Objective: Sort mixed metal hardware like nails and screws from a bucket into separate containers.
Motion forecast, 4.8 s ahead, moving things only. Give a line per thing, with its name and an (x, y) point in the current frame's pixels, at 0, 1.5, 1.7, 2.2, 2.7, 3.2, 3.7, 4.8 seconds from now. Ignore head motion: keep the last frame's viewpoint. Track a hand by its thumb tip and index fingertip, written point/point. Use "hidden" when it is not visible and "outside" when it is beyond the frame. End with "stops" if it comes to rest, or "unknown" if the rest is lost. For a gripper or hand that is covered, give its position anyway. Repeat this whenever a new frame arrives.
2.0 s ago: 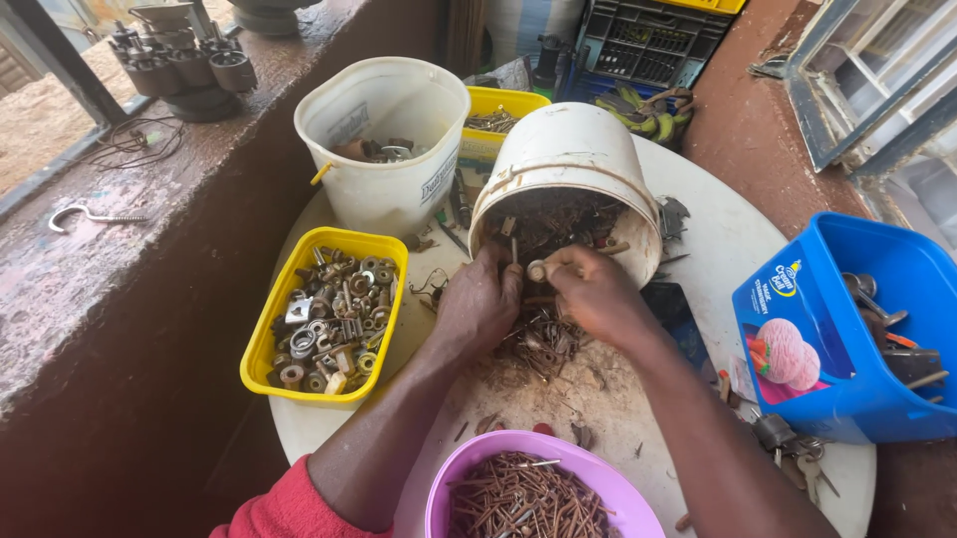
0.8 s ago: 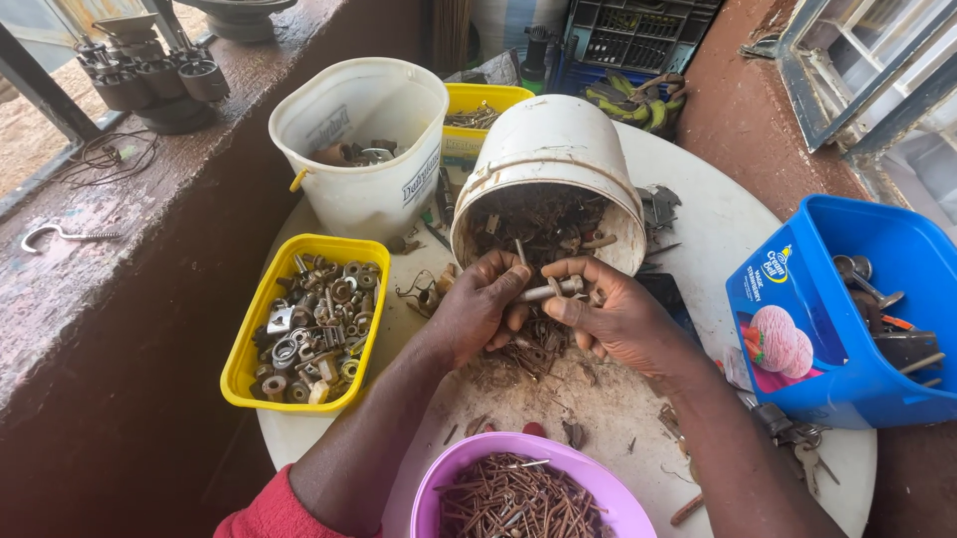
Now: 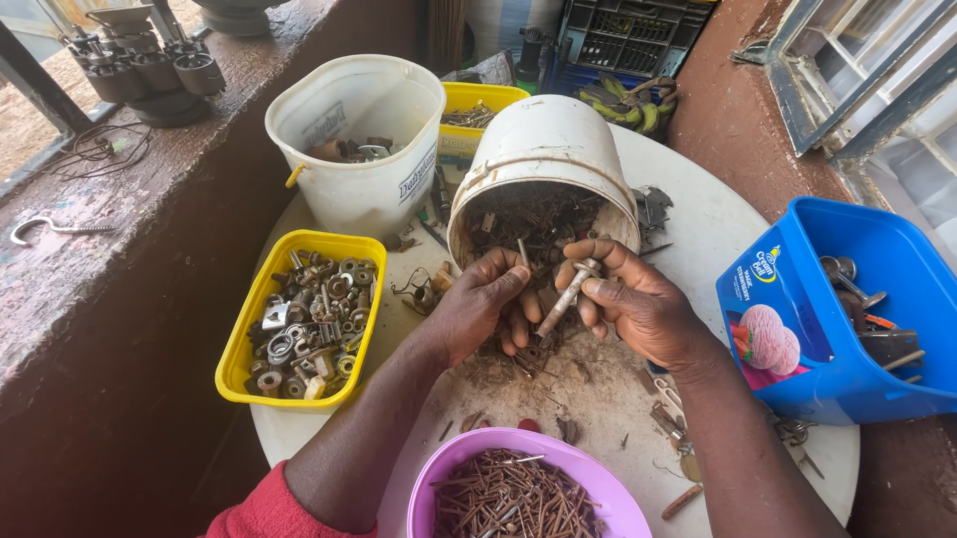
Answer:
large flanged metal bolt: (567, 296) (587, 291) (585, 293) (606, 288) (658, 286) (842, 274) stops
short grey nail: (523, 253) (525, 255) (526, 256) (526, 255) (526, 253) (527, 254) (513, 255) (498, 255)
left hand: (524, 272)/(533, 277) (526, 274)/(540, 276) (526, 273)/(540, 275) (526, 274)/(542, 276) (525, 273)/(533, 273) (529, 272)/(523, 284) (515, 270)/(507, 272) (497, 275)/(486, 273)
right hand: (588, 286)/(569, 251) (603, 298)/(582, 234) (599, 301)/(577, 238) (625, 270)/(592, 242) (679, 269)/(645, 230) (905, 248)/(913, 243) (618, 290)/(590, 278) (882, 235)/(910, 219)

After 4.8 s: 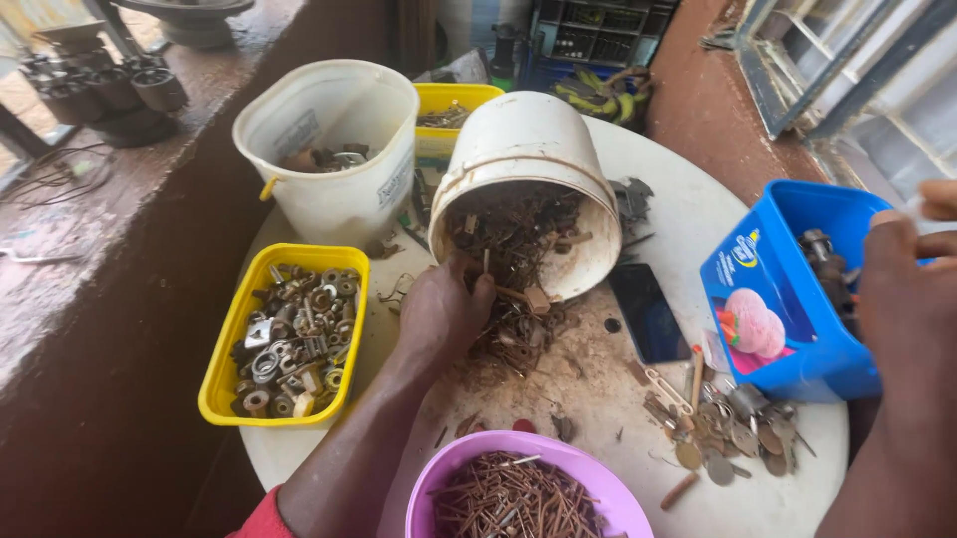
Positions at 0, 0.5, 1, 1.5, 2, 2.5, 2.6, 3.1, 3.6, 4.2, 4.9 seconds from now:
silver key: hidden hidden hidden hidden hidden hidden hidden hidden hidden (517, 275) (612, 314)
left hand: (486, 282)/(475, 280) (487, 281)/(478, 279) (487, 278)/(480, 278) (483, 279)/(478, 279) (482, 277)/(476, 276) (481, 278)/(474, 277) (480, 278)/(474, 277) (481, 285)/(475, 288) (486, 305)/(475, 310) stops
right hand: (866, 222)/(892, 204) (534, 267)/(510, 246) (540, 271)/(521, 249) (520, 265)/(519, 257) (511, 291)/(523, 283) (542, 237)/(537, 216) (546, 234)/(534, 221) (533, 282)/(506, 275) (549, 263)/(522, 251) (533, 277)/(529, 271) (642, 321)/(629, 325)

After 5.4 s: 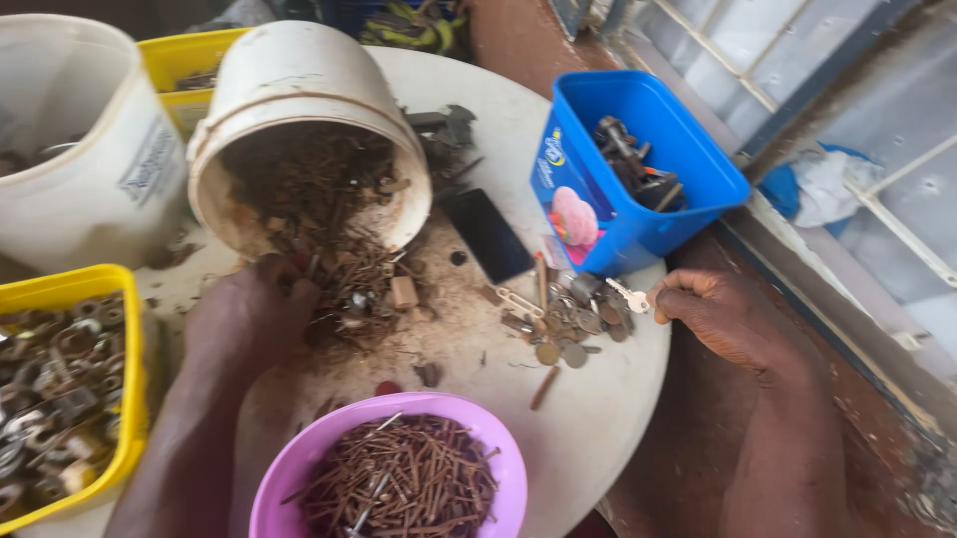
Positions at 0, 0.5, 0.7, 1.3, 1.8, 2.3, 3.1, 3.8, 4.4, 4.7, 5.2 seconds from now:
left hand: (305, 289)/(298, 289) (299, 291)/(296, 294) (310, 283)/(294, 293) (307, 276)/(304, 276) (317, 299)/(312, 306) (315, 286)/(306, 300) (297, 286)/(288, 283) (308, 282)/(318, 247) (318, 302)/(330, 287) (311, 293)/(320, 269) (334, 287)/(335, 274)
right hand: (659, 306)/(650, 317) (673, 315)/(653, 324) (660, 306)/(641, 316) (425, 256)/(384, 256) (377, 278)/(336, 267) (346, 223)/(291, 198) (384, 256)/(330, 255) (375, 232)/(332, 218) (402, 277)/(360, 272) (403, 265)/(370, 250) (394, 270)/(369, 258)

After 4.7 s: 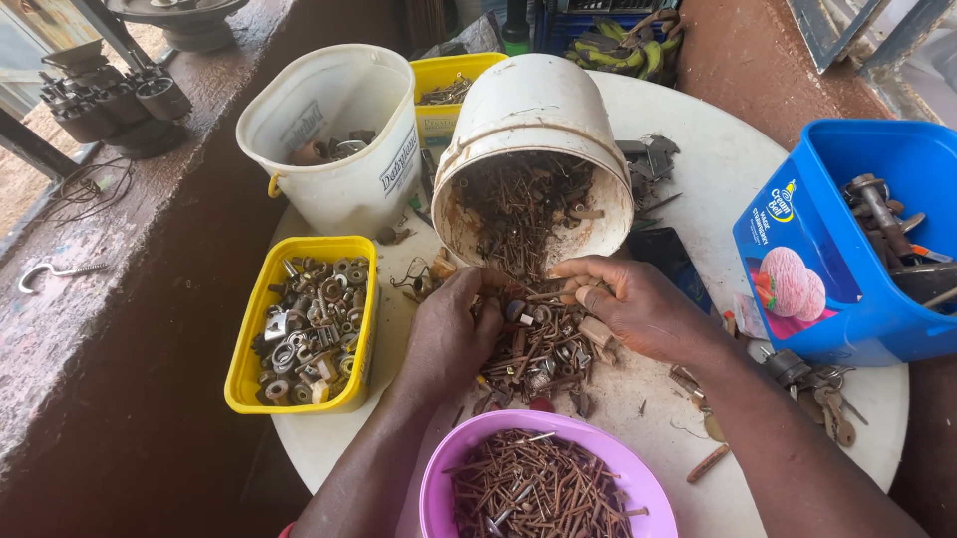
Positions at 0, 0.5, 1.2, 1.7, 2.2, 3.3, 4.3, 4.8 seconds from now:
thick rusty metal pin: (550, 294) (538, 293) (582, 284) (580, 277) hidden hidden hidden hidden
small bunch of rusty nails: hidden hidden hidden hidden hidden (511, 354) (540, 344) (552, 328)
left hand: (493, 297)/(505, 277) (516, 298)/(519, 285) (511, 282)/(516, 283) (507, 288)/(511, 282) (506, 288)/(503, 293) (471, 276)/(485, 266) stops
right hand: (579, 290)/(551, 269) (567, 292)/(545, 275) (585, 316)/(544, 243) (588, 307)/(558, 230) unknown

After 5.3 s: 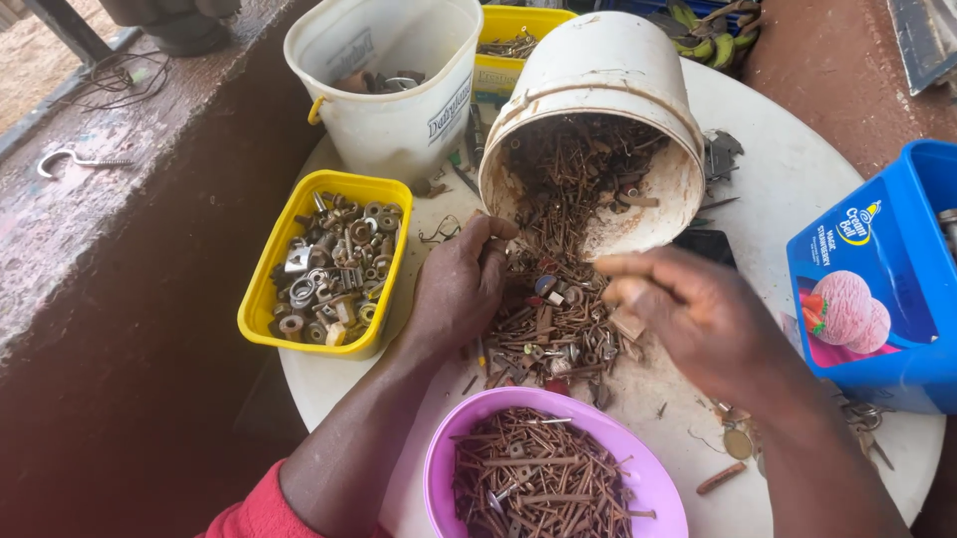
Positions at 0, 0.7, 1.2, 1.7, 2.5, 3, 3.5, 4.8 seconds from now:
long rusty nail: hidden hidden (576, 275) (570, 429) hidden hidden hidden hidden
small rusty metal cylinder: hidden hidden hidden hidden (603, 277) (650, 254) hidden hidden
left hand: (499, 243)/(511, 238) (525, 337)/(523, 330) (550, 267)/(558, 259) (532, 273)/(541, 258) (552, 305)/(552, 298) (535, 273)/(535, 272) (524, 275)/(522, 275) (526, 323)/(544, 320)
right hand: (615, 305)/(587, 279) (564, 311)/(557, 315) (588, 298)/(579, 272) (607, 403)/(584, 389) (620, 263)/(594, 258) (685, 237)/(656, 217) unknown

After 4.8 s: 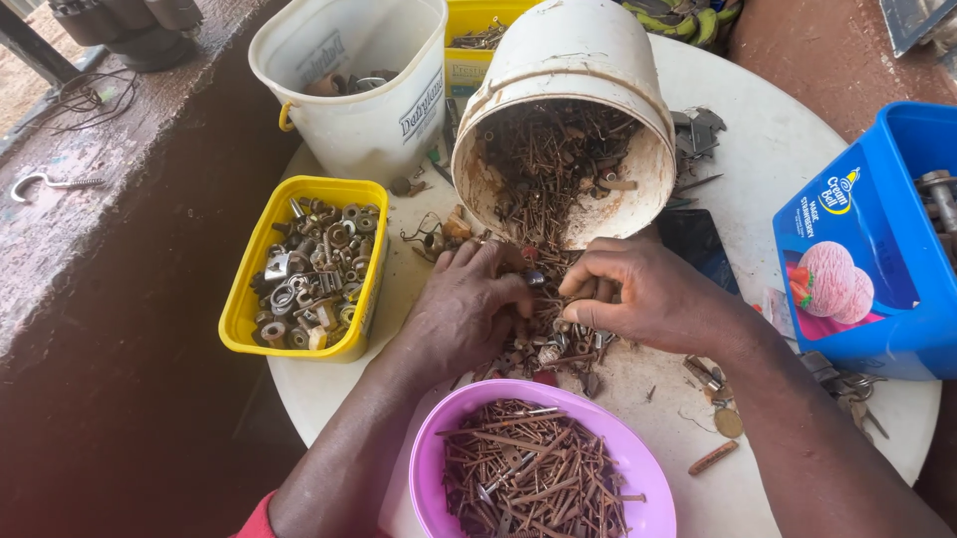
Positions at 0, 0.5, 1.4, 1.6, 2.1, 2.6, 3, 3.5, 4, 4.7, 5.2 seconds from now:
long shiny roofing nail: hidden (563, 348) (553, 343) (557, 353) (572, 313) (541, 435) stops
small screw with washer: hidden hidden hidden hidden hidden hidden hidden hidden (562, 351) (554, 301) hidden
left hand: (509, 317)/(527, 313) (488, 283)/(502, 284) (477, 272)/(498, 278) (471, 278)/(499, 278) (474, 272)/(498, 276) (471, 278)/(497, 276) (477, 265)/(499, 268) (482, 273)/(504, 272) (480, 273)/(503, 273) (527, 302)/(542, 288) (487, 270)/(520, 245)
right hand: (568, 311)/(564, 304) (566, 339)/(566, 337) (579, 354)/(581, 350) (587, 372)/(574, 347) (622, 357)/(617, 345) (591, 336)/(566, 323) (583, 333)/(563, 321) (579, 314)/(564, 321) (569, 364)/(552, 334) (570, 306)/(551, 294) (552, 309)/(543, 283)

